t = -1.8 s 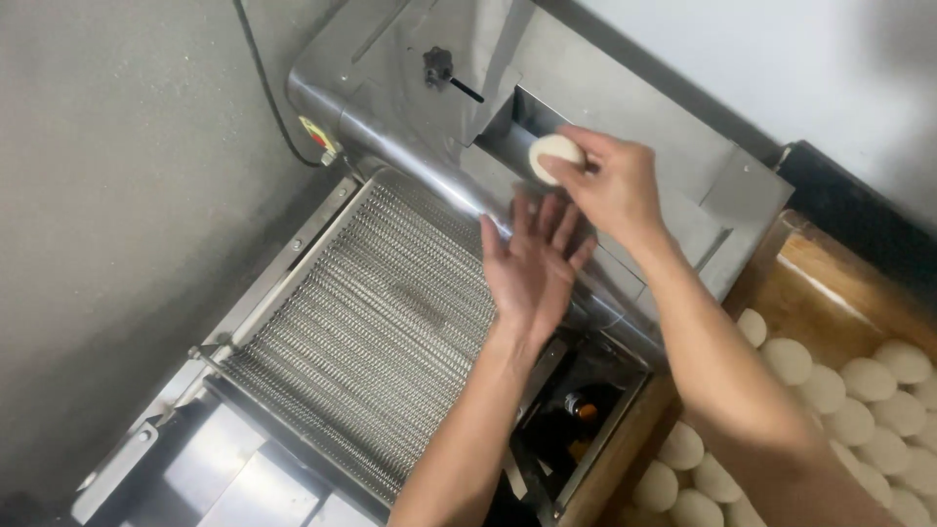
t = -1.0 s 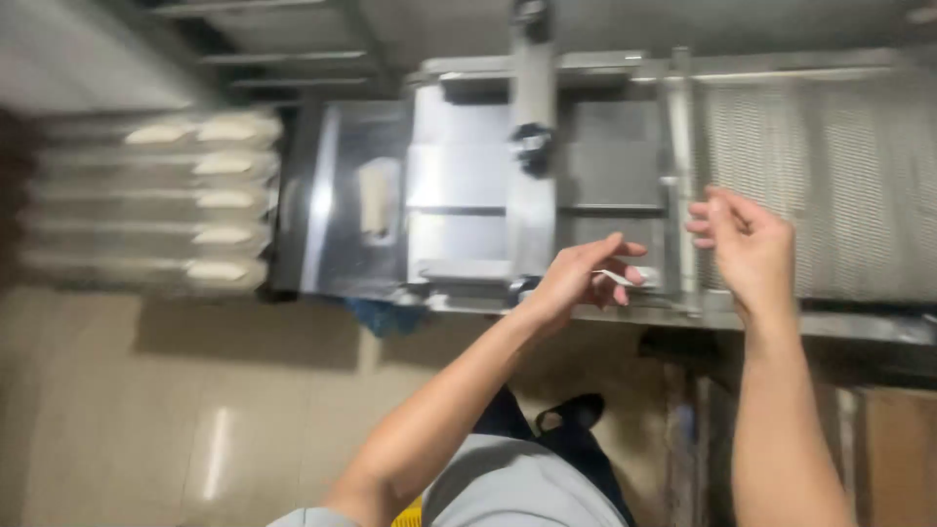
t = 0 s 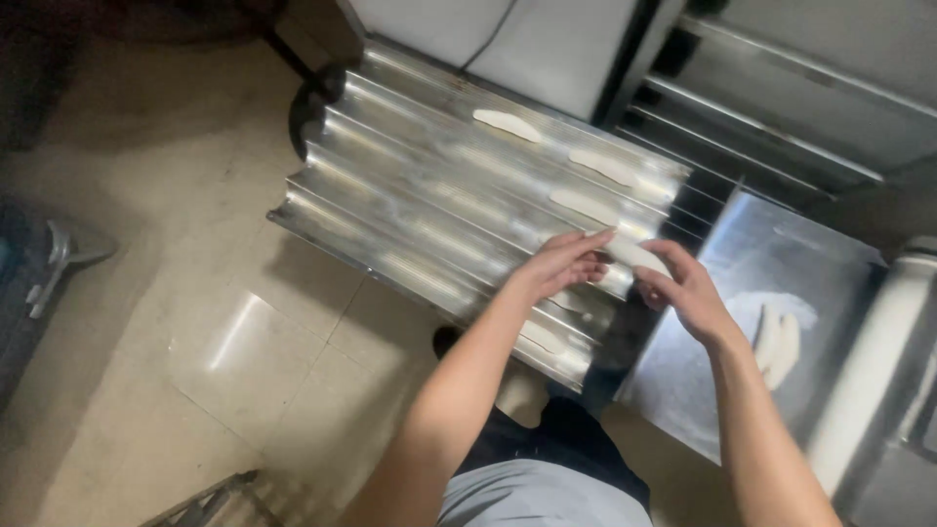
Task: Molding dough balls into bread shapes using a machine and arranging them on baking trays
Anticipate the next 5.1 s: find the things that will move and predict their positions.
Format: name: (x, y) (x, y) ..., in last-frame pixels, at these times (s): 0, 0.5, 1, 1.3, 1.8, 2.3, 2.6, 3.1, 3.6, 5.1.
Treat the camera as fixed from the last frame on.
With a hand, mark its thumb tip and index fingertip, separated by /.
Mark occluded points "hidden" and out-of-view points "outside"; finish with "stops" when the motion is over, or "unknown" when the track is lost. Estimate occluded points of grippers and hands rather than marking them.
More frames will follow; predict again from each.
rolled dough log: (631, 253) (414, 70) stops
rolled dough log: (786, 348) (786, 348) (786, 348) (805, 330) (546, 190) (521, 160) stops
rolled dough log: hidden hidden hidden hidden hidden (797, 315) (819, 332) (527, 220) (505, 199) (505, 199)
left hand: (610, 237)/(597, 238) (405, 63)/(400, 63) (426, 89)/(420, 82) (603, 239)/(604, 232) (541, 177)/(538, 178) (493, 147)/(485, 141) (601, 245)/(603, 237) (520, 213)/(521, 211) (481, 189)/(474, 173) (469, 213)/(451, 210)
right hand: (638, 267)/(640, 249) (422, 87)/(431, 85) (719, 277)/(721, 277) (795, 342)/(822, 354) (557, 199)/(561, 186) (747, 280)/(762, 279) (806, 359)/(828, 356) (536, 233)/(544, 216) (773, 316)/(783, 320) (759, 322)/(766, 326)

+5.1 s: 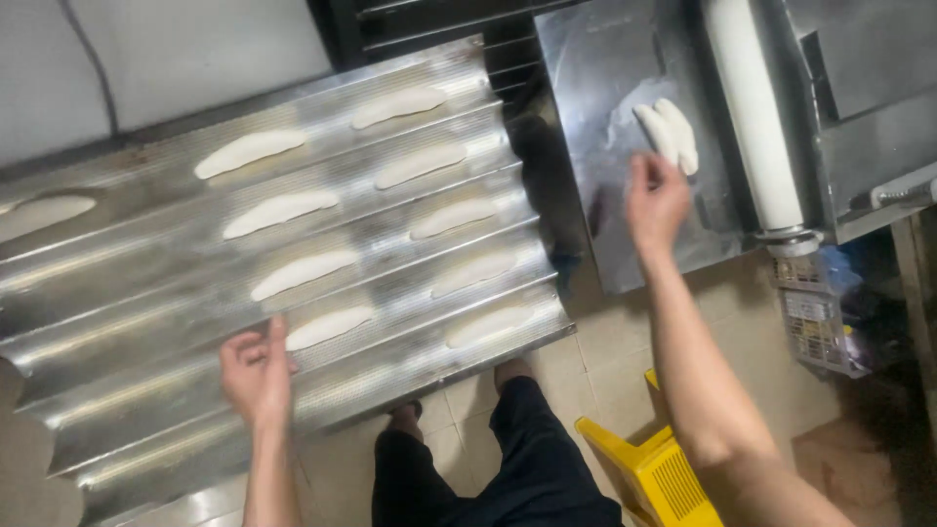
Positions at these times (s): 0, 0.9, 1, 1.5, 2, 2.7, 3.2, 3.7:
rolled dough log: (657, 135) (447, 339) (367, 374) (355, 379) (355, 379) (355, 379) (355, 379) hidden
rolled dough log: (679, 133) (673, 134) (672, 135) (668, 135) (471, 199) outside (91, 406) hidden
left hand: (285, 324)/(262, 337) (418, 339)/(414, 327) (342, 380)/(340, 371) (338, 348)/(322, 351) (442, 210)/(425, 187) (50, 268)/(33, 267) (599, 248)/(593, 233) outside
right hand: (628, 163)/(633, 159) (450, 358)/(437, 334) (377, 391)/(367, 374) (648, 159)/(666, 143) (505, 196)/(493, 187) (133, 265)/(123, 248) (701, 220)/(698, 197) outside

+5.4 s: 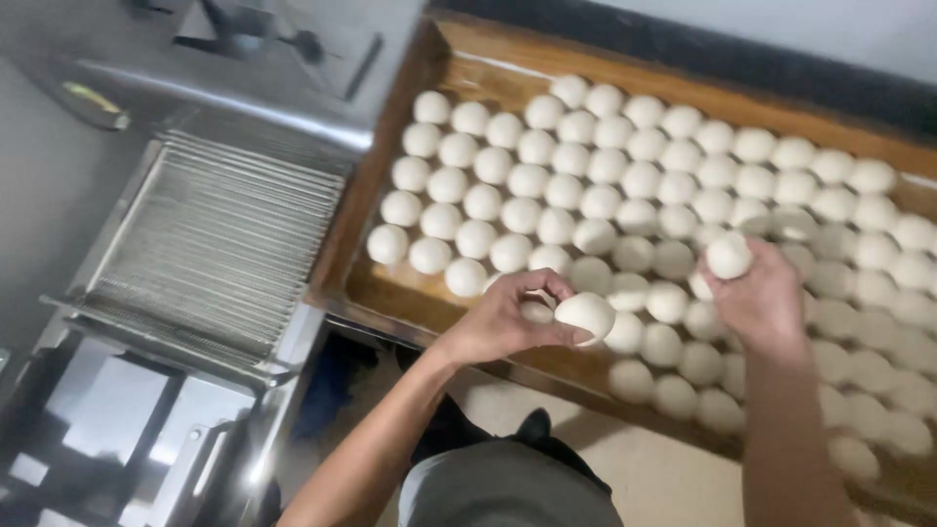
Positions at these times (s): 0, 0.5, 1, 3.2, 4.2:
round dough ball: (728, 256) (234, 31) hidden hidden hidden
round dough ball: (584, 316) (232, 133) (219, 39) hidden hidden
round dough ball: (536, 312) (231, 174) (242, 97) hidden hidden
round dough ball: hidden hidden hidden (432, 240) (224, 23)
round dough ball: hidden hidden hidden (403, 245) (251, 105)
left hand: (578, 338)/(569, 304) (212, 129)/(242, 128) (175, 60)/(244, 64) (433, 244)/(426, 228) (186, 76)/(240, 66)
right hand: (718, 259)/(738, 235) (232, 54)/(231, 25) (210, 42)/(210, 16) (686, 72)/(675, 85) (215, 29)/(218, 12)

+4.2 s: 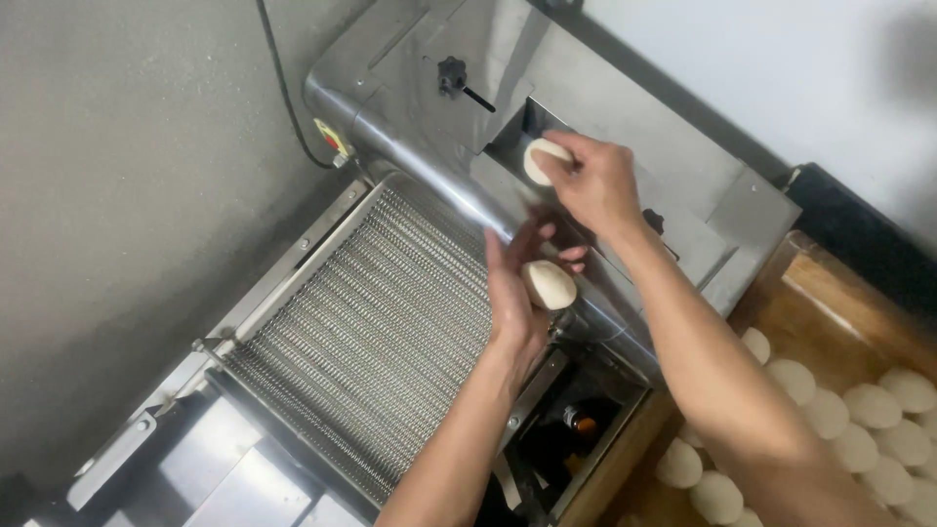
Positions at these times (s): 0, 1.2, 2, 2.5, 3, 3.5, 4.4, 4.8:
left hand: (489, 223)/(543, 218) outside outside outside outside outside outside outside
right hand: (534, 165)/(543, 142) (431, 458)/(419, 441) outside outside outside outside outside outside

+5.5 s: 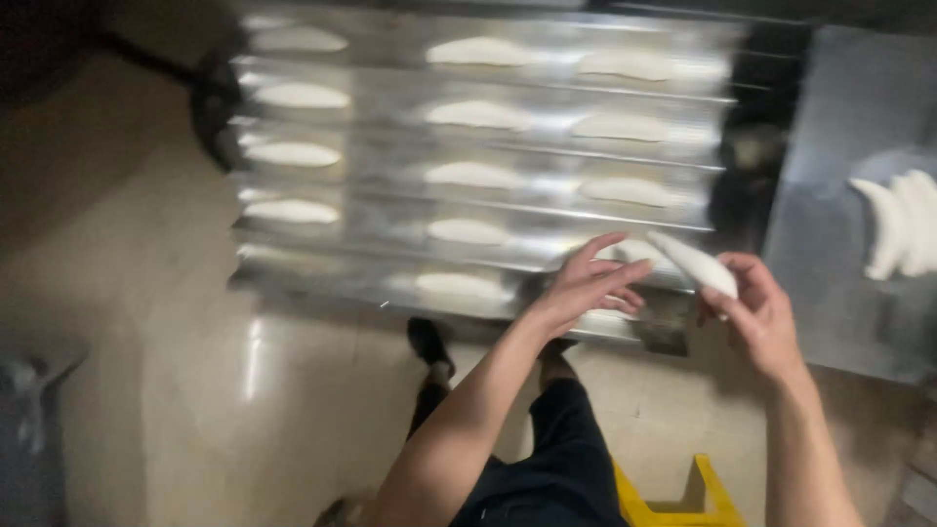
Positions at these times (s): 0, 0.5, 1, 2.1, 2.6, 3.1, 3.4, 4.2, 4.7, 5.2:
rolled dough log: (694, 265) (300, 264) (292, 271) hidden hidden hidden hidden hidden hidden hidden
perforated metal baguette tray: hidden hidden hidden (227, 463) (354, 459) (462, 209) (459, 155) (441, 121) stops
rolled dough log: hidden hidden hidden hidden hidden (860, 191) (860, 191) (888, 172) (698, 64) (622, 1)
left hand: (636, 268)/(625, 238) (300, 243)/(299, 240) (262, 299)/(266, 291) outside outside (353, 321)/(351, 331) (349, 249)/(344, 262) (661, 153)/(654, 131) (673, 52)/(661, 54) (582, 11)/outside
right hand: (709, 291)/(718, 269) (324, 281)/(328, 268) (353, 292)/(344, 278) (187, 423)/(194, 419) (532, 282)/(538, 300) (701, 197)/(700, 198) (689, 168)/(687, 168) (879, 177)/(925, 169) (739, 56)/(742, 27) (804, 75)/(810, 60)

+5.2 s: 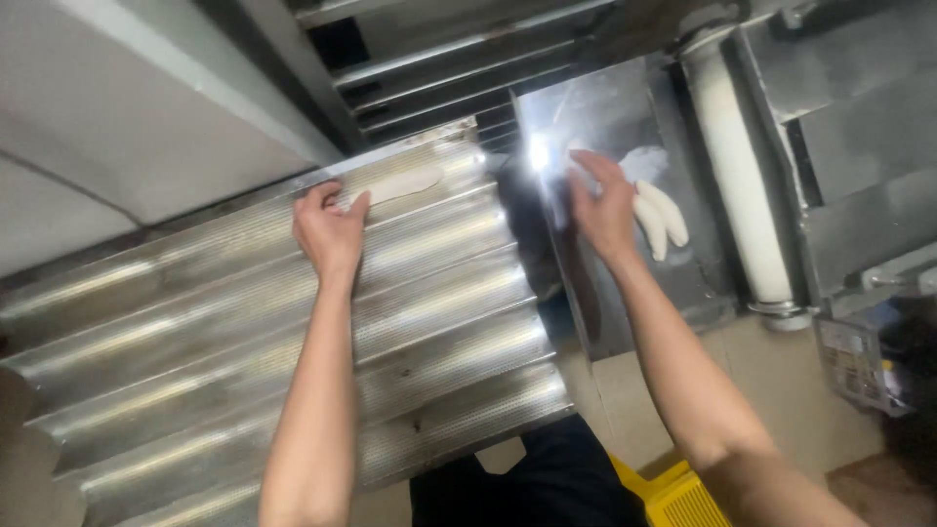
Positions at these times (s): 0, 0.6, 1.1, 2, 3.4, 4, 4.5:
rolled dough log: (668, 212) (649, 223) (421, 240) (418, 241) hidden hidden hidden
rolled dough log: (650, 225) (650, 225) (650, 225) (484, 285) hidden hidden hidden
left hand: (367, 198)/(342, 188) (606, 223)/(567, 198) (399, 244)/(387, 239) (465, 293)/(458, 283) outside outside outside
right hand: (571, 177)/(569, 163) (631, 237)/(633, 208) (468, 235)/(461, 219) (508, 306)/(496, 281) outside outside unknown

